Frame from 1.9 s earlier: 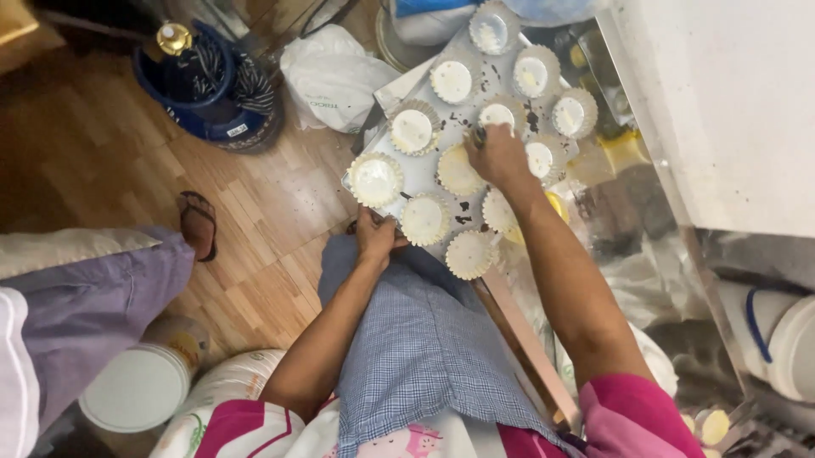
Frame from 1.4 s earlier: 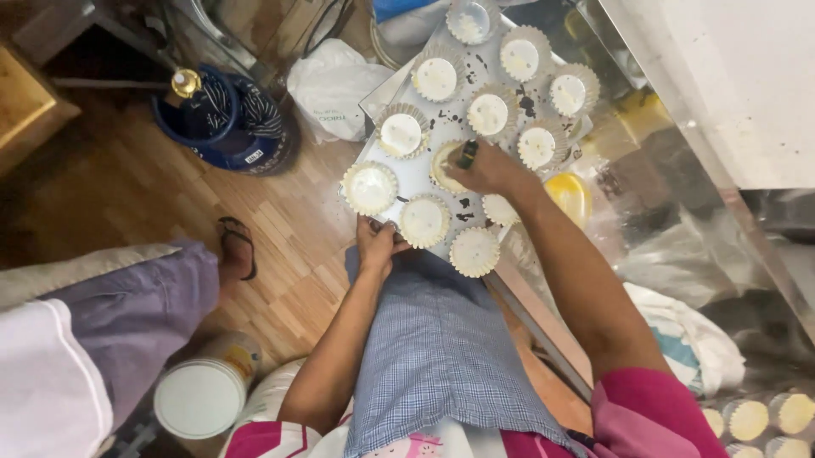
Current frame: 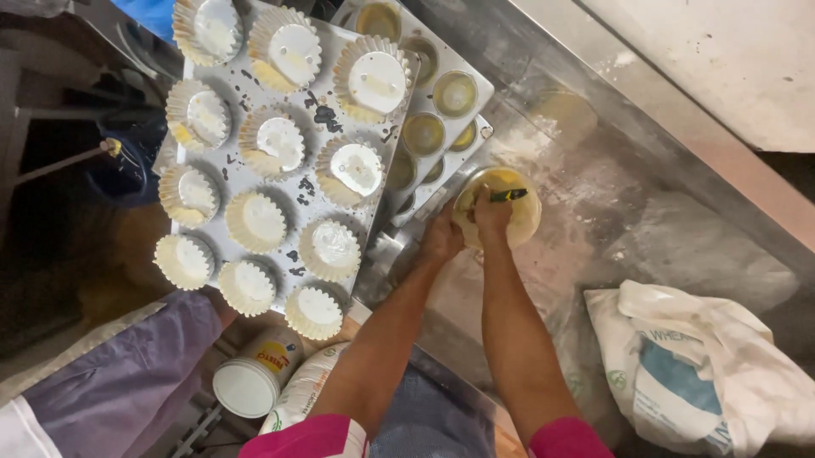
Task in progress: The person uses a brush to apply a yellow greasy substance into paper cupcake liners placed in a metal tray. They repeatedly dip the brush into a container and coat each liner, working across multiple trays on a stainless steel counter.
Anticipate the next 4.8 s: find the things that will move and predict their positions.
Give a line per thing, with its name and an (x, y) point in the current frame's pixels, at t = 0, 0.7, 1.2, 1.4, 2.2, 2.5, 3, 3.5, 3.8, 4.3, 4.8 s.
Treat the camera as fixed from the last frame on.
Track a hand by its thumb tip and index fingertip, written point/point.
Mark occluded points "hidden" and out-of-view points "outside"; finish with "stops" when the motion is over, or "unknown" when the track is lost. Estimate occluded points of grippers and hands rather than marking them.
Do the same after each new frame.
green-handled brush: (494, 198) (520, 237) (262, 221) (183, 192) (187, 165) (168, 172) (227, 186) (198, 168) (164, 171) (188, 163) (194, 149)
metal tray of twelve fluted cups: (278, 172) (278, 172) (278, 172) (297, 170) (308, 164) (316, 165) (309, 165) (311, 166) (315, 161) (331, 157) (289, 135)
plastic tub of yellow grease: (498, 207) (498, 197) (437, 214) stops
left hand: (458, 219)/(459, 194) (471, 235)/(446, 208) (189, 277)/(187, 261) (178, 268)/(177, 247) (199, 260)/(205, 238) (207, 262)/(212, 241) (203, 264)/(208, 243) (201, 264)/(208, 244) (207, 261)/(213, 241) (220, 255)/(226, 237) (218, 244)/(215, 246)
right hand: (487, 187)/(482, 194) (519, 209)/(511, 214) (233, 196)/(243, 209) (156, 186)/(179, 195) (161, 161)/(189, 163) (145, 180)/(181, 179) (225, 194)/(224, 176) (167, 174)/(197, 177) (144, 160)/(159, 184) (182, 183)/(211, 175) (168, 152)/(210, 155)

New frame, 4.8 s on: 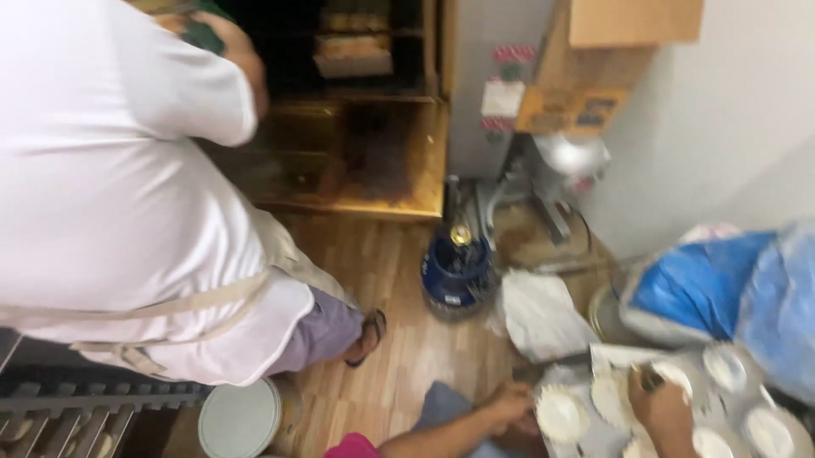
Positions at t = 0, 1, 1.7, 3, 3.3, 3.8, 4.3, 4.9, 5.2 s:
green-handled brush: (646, 383) (644, 372) (665, 377) (654, 394) outside (717, 394) (708, 376) (698, 383) (726, 389)
metal tray of twelve fluted cups: (662, 422) (665, 425) (692, 456) (679, 449) (690, 456) outside outside outside outside
left hand: (539, 402)/(541, 403) (530, 386)/(538, 388) (534, 387)/(540, 387) (528, 392)/(531, 392) (529, 396)/(544, 384) (529, 413)/(542, 392) (528, 417)/(539, 405) (523, 416)/(532, 408) (521, 413)/(528, 401)
right hand: (633, 367)/(637, 387) (639, 371)/(641, 389) (664, 364)/(660, 378) (626, 378)/(632, 396) outside (695, 372)/(695, 381) (692, 373)/(686, 381) (688, 373)/(689, 385) (706, 364)/(692, 374)

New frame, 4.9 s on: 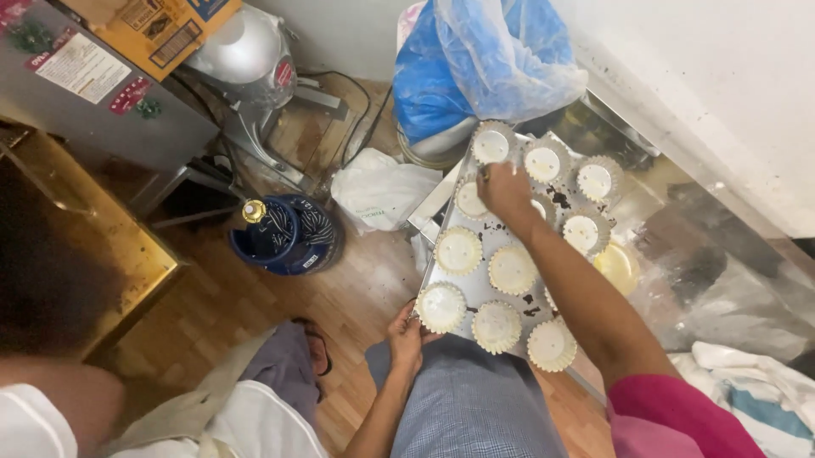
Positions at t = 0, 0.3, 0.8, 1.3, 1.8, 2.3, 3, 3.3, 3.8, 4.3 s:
green-handled brush: (484, 181) (498, 173) (471, 184) (487, 178) (463, 182) (476, 153) (472, 166) (469, 152) (523, 171) (513, 174)
metal tray of twelve fluted cups: (520, 243) (517, 237) (517, 240) (514, 236) (512, 236) (509, 232) (503, 226) stops
right hand: (473, 181)/(481, 185) (475, 168)/(474, 182) (474, 191)/(479, 186) (463, 189)/(467, 186) (451, 195)/(463, 192) (462, 167)/(473, 169) (459, 172)/(463, 180) (458, 164)/(467, 163) (510, 186)/(522, 195) (502, 194)/(506, 198)

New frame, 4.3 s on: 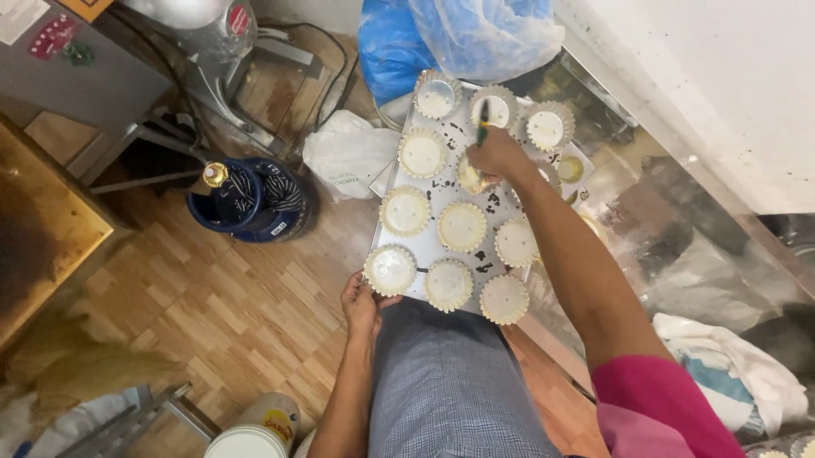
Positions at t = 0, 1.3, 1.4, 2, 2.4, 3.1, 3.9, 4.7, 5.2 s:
green-handled brush: (481, 140) (482, 149) (487, 147) (490, 145) (500, 144) (491, 146) (477, 137) (562, 158) (615, 173)
metal tray of twelve fluted cups: (470, 200) (459, 195) (460, 197) (464, 202) (460, 197) (459, 200) (459, 202) (461, 195) (435, 188)
left hand: (369, 281)/(372, 270) (361, 280)/(363, 264) (359, 281)/(361, 265) (362, 279)/(363, 264) (359, 279)/(360, 264) (355, 277)/(357, 263) (356, 280)/(359, 269) (380, 286)/(389, 275) (413, 308)/(409, 300)
right hand: (469, 161)/(474, 166) (461, 149)/(459, 165) (470, 161)/(480, 171) (465, 141)/(473, 154) (473, 135)/(486, 149) (466, 149)/(478, 149) (472, 158)/(483, 153) (549, 142)/(549, 155) (605, 157)/(594, 168)

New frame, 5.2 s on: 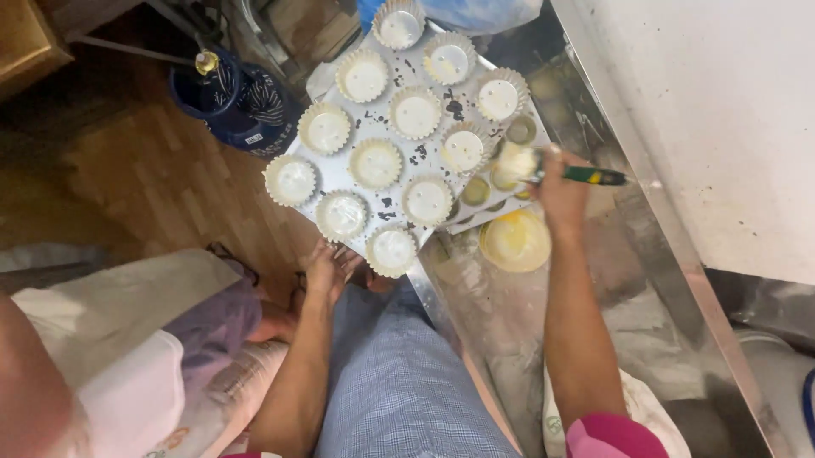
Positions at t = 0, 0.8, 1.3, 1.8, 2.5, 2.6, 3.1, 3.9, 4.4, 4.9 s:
green-handled brush: (558, 169) (445, 128) (461, 124) (473, 137) (472, 150) (466, 138) (468, 120) (490, 136) (477, 142) (482, 127)
left hand: (335, 248)/(334, 239) (349, 247)/(340, 234) (353, 247)/(344, 233) (351, 247)/(327, 239) (354, 248)/(338, 238) (352, 248)/(342, 237) (354, 250)/(346, 236) (351, 253)/(337, 240) (359, 253)/(339, 240) (359, 252)/(335, 237)
right hand: (552, 149)/(541, 159) (445, 151)/(455, 142) (460, 143)/(471, 135) (451, 150)/(455, 151) (467, 156)/(473, 152) (446, 151)/(463, 149) (457, 128)/(466, 126) (475, 122)/(482, 139) (465, 140)/(466, 141) (462, 135)/(468, 138)

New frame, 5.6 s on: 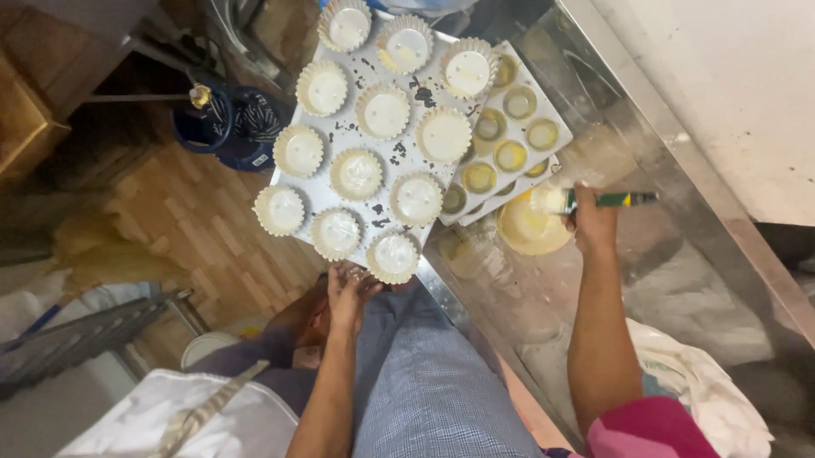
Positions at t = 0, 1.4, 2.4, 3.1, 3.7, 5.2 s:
green-handled brush: (592, 200) (479, 71) (475, 206) (449, 206) (591, 202) (538, 238)
metal tray of twelve fluted cups: (371, 142) (373, 148) (368, 145) (362, 130) (362, 130) (346, 125)
plastic tub of yellow grease: (534, 221) (534, 221) (534, 221) (534, 221) (534, 221) (556, 220)
left hand: (360, 273)/(345, 258) (315, 247)/(308, 226) (344, 232)/(329, 215) (332, 211)/(317, 203) (324, 206)/(311, 202) (503, 225)/(504, 219)
right hand: (579, 183)/(569, 198) (468, 80)/(493, 73) (462, 202)/(464, 218) (429, 205)/(433, 223) (578, 182)/(577, 195) (540, 220)/(525, 222)

